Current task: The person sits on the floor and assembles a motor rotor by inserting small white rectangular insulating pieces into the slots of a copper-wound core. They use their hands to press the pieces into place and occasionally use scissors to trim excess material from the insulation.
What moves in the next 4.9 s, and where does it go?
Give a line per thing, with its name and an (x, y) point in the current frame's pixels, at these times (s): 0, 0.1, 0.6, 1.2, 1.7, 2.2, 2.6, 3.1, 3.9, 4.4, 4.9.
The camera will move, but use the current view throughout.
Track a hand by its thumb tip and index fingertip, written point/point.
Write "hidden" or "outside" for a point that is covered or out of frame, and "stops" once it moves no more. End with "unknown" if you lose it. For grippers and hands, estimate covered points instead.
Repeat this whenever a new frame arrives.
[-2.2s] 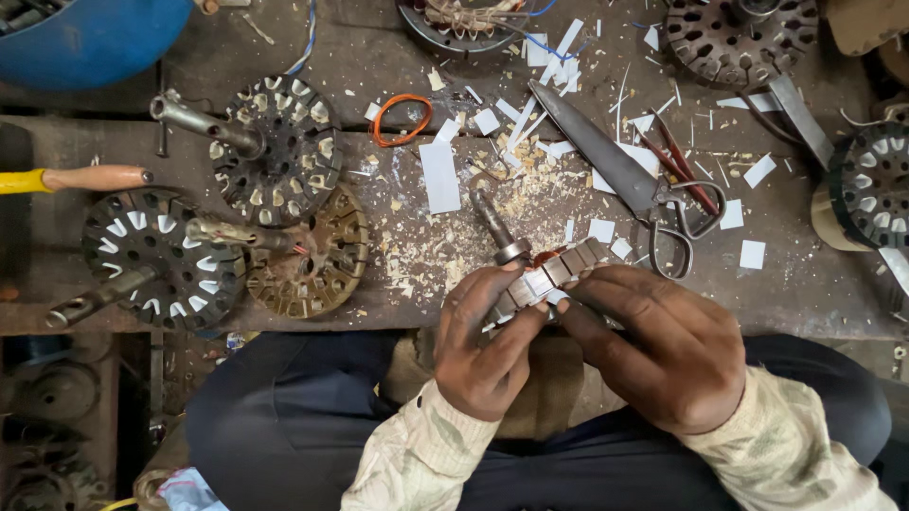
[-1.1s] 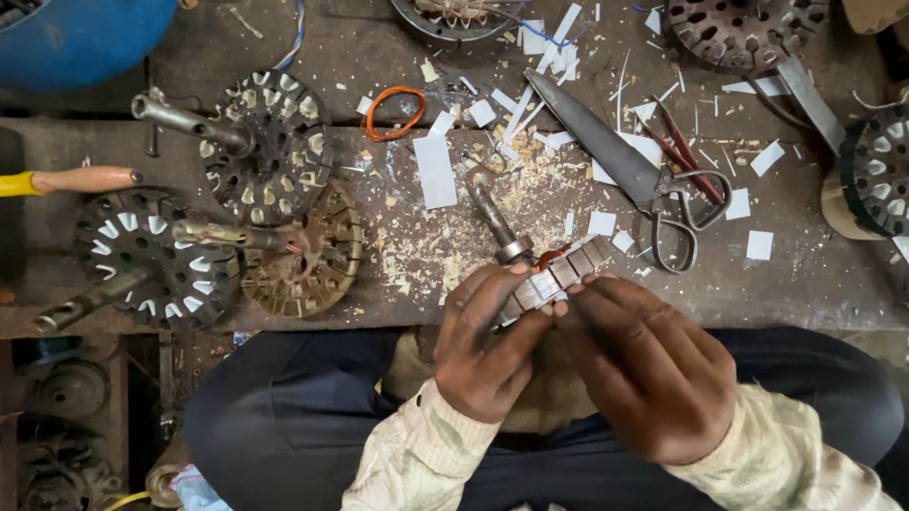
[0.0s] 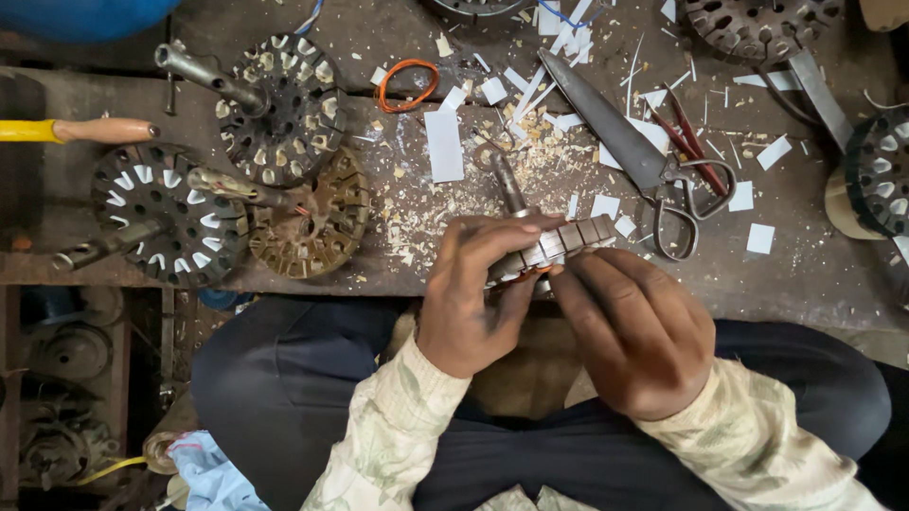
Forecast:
copper-wound motor rotor with shaft: (548, 250) (551, 248) (539, 247) (533, 248) (535, 248) (538, 250) (539, 251) (542, 245) (557, 253) (550, 250) (523, 265)
small white insulating piece: (548, 258) (548, 258) (547, 256) (550, 260) (551, 260) (553, 260) hidden hidden hidden hidden (592, 276)
left hand: (522, 275)/(524, 236) (525, 273)/(528, 239) (542, 271)/(505, 196) (547, 276)/(498, 195) (547, 272)/(513, 215) (546, 278)/(530, 223) (547, 275)/(535, 232) (532, 274)/(535, 215) (552, 278)/(570, 224) (545, 274)/(559, 217) (490, 254)/(495, 193)
right hand: (580, 302)/(567, 261) (574, 305)/(569, 263) (592, 267)/(613, 219) (563, 272)/(579, 215) (565, 269)/(580, 219) (561, 274)/(581, 215) (560, 265)/(585, 223) (586, 271)/(599, 265) (593, 252)/(607, 242) (585, 259)/(596, 245) (617, 277)/(622, 260)

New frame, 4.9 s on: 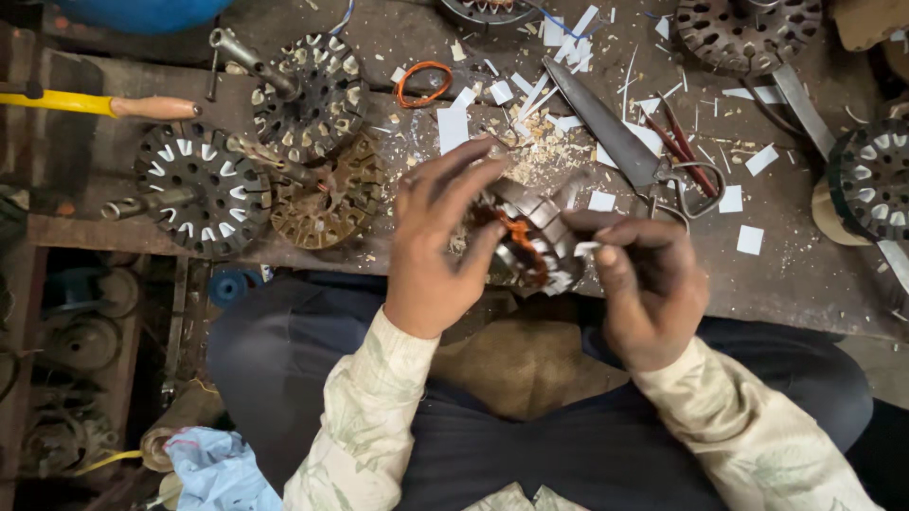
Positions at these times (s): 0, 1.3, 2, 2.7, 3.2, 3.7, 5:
copper-wound motor rotor with shaft: (523, 237) (495, 237) (500, 225) (498, 227) (505, 226) (511, 229) (520, 231)
small white insulating piece: (585, 248) hidden hidden (530, 237) (519, 242) (525, 242) hidden
left hand: (494, 229)/(498, 169) (492, 258)/(506, 195) (494, 244)/(495, 229) (487, 249)/(497, 237) (491, 253)/(503, 239) (507, 253)/(506, 245) (508, 254)/(497, 264)
right hand: (607, 248)/(612, 235) (537, 261)/(527, 238) (539, 252)/(535, 228) (546, 256)/(550, 235) (533, 267)/(525, 247) (529, 286)/(533, 244) (540, 271)/(535, 238)

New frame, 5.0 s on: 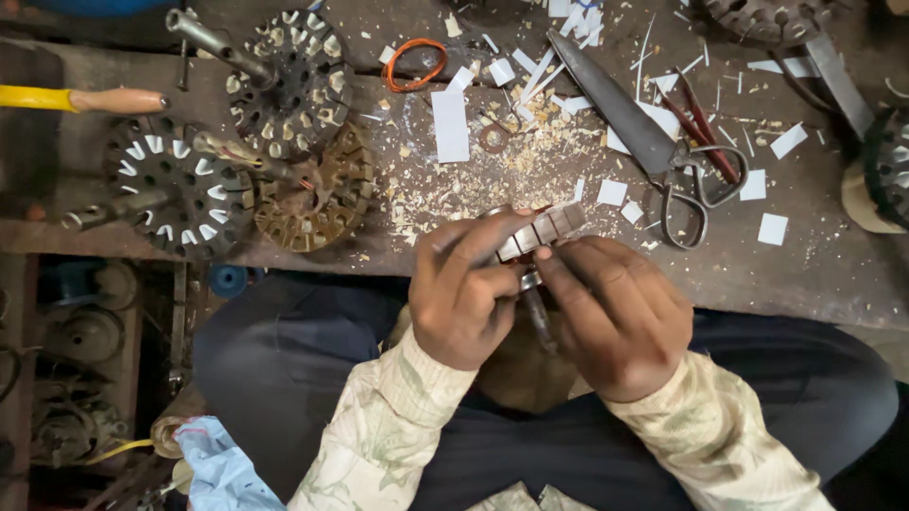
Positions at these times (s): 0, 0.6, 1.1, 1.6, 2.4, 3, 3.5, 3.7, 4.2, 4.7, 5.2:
copper-wound motor rotor with shaft: (531, 237) (528, 243) (521, 244) (525, 247) (516, 243) (513, 233) (511, 249) (488, 245) (482, 231) (495, 232) (528, 245)
left hand: (518, 260)/(506, 277) (516, 262)/(539, 215) (528, 277)/(529, 219) (528, 269)/(533, 220) (523, 257)/(517, 206) (525, 249)/(512, 195) (500, 270)/(484, 204) (493, 298)/(466, 233) (471, 256)/(473, 202) (481, 257)/(492, 205) (516, 263)/(528, 216)
right hand: (553, 281)/(549, 247) (564, 282)/(548, 247) (552, 251)/(563, 198) (546, 261)/(557, 208) (542, 249)/(590, 196) (548, 247)/(546, 232) (539, 276)/(565, 232) (486, 319)/(539, 255) (788, 124)/(810, 98) (795, 102)/(823, 89) (825, 107)/(856, 72)

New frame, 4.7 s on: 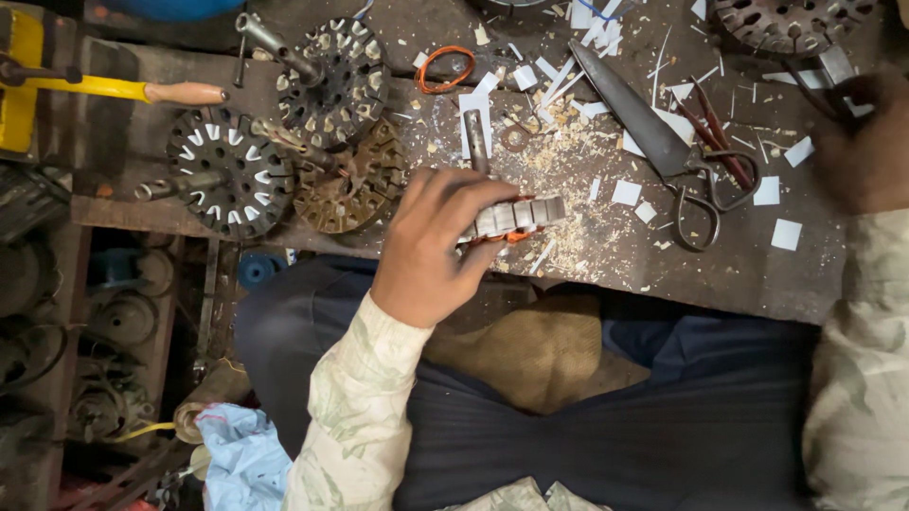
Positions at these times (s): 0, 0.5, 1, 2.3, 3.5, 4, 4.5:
copper-wound motor rotor with shaft: (508, 219) (538, 232) (541, 214) (533, 215) (532, 215) (530, 204) (532, 203)
red-handled pliers: (714, 132) (714, 132) (714, 132) (576, 256) hidden (561, 239) (558, 241)
left hand: (495, 242)/(506, 192) (526, 250)/(539, 203) (563, 258)/(538, 186) (544, 240)/(528, 191) (547, 235)/(532, 185) (536, 230)/(527, 175) (539, 228)/(527, 175)
right hand: (804, 120)/(832, 109) (834, 125)/(863, 93) (833, 121)/(846, 100) (586, 260)/(587, 227) (586, 242)/(585, 209) (576, 237)/(575, 199) (589, 236)/(568, 204)

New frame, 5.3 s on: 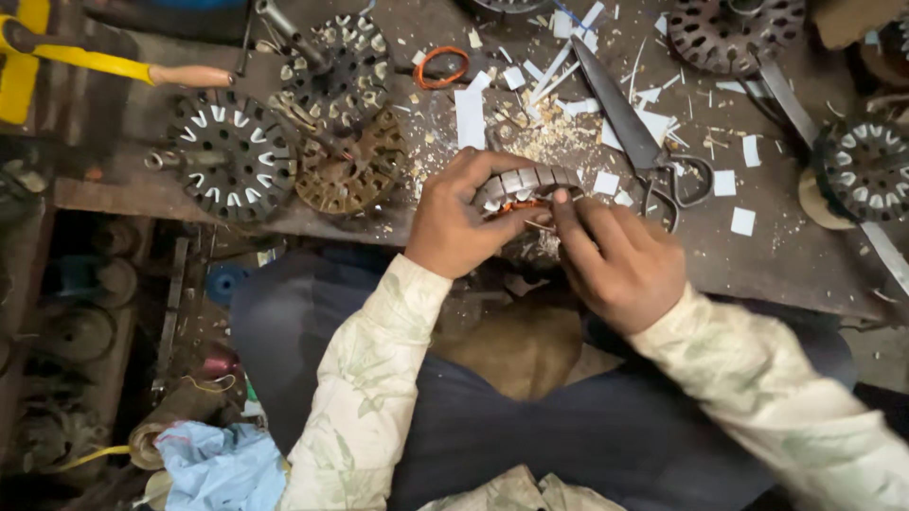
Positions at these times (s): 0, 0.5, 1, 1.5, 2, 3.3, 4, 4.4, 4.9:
copper-wound motor rotor with shaft: (523, 192) (528, 193) (530, 192) (531, 196) (525, 192) (527, 186) (536, 196) (540, 199) (544, 201)
red-handled pliers: (552, 227) (555, 229) (559, 228) (552, 236) hidden (685, 166) stops
small white insulating piece: hidden hidden hidden hidden hidden (597, 208) (550, 205) (554, 213) (559, 213)
left hand: (533, 214)/(524, 171) (538, 213)/(529, 171) (537, 214)/(531, 168) (539, 218)/(533, 175) (540, 214)/(516, 166) (525, 199)/(514, 181) (523, 222)/(538, 208) (538, 228)/(543, 211) (545, 229)/(548, 214)
right hand: (579, 229)/(561, 188) (572, 247)/(559, 195) (574, 250)/(564, 199) (573, 249)/(560, 194) (696, 188)/(707, 149) (606, 221)/(610, 207) (563, 227)/(564, 200) (561, 230)/(566, 209) (575, 229)/(569, 207)

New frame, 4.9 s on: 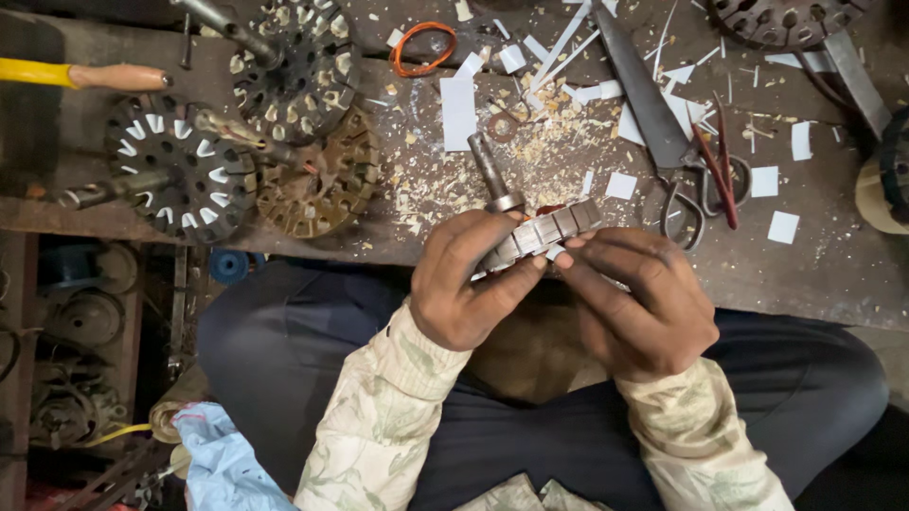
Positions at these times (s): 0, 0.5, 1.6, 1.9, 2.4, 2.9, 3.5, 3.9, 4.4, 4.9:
copper-wound motor rotor with shaft: (535, 236) (539, 237) (537, 228) (520, 218) (519, 226) (519, 229) (532, 225) (534, 223) (530, 229) (536, 241)
small white insulating piece: (554, 253) (559, 250) (554, 245) (542, 225) (534, 237) (533, 243) (556, 239) (558, 237) (548, 236) (556, 253)
left hand: (538, 265)/(540, 258) (538, 268)/(544, 259) (525, 252)/(529, 194) (549, 259)/(511, 181) (530, 251)/(512, 190) (533, 259)/(514, 193) (538, 257)/(541, 182) (539, 259)/(544, 186) (536, 258)/(546, 192) (544, 266)/(548, 211)
right hand: (574, 269)/(566, 251) (578, 271)/(564, 254) (582, 269)/(581, 254) (566, 250)/(583, 217) (554, 248)/(577, 196) (545, 251)/(572, 208) (564, 264)/(570, 249) (568, 264)/(565, 242) (571, 269)/(558, 242) (569, 257)/(588, 198)

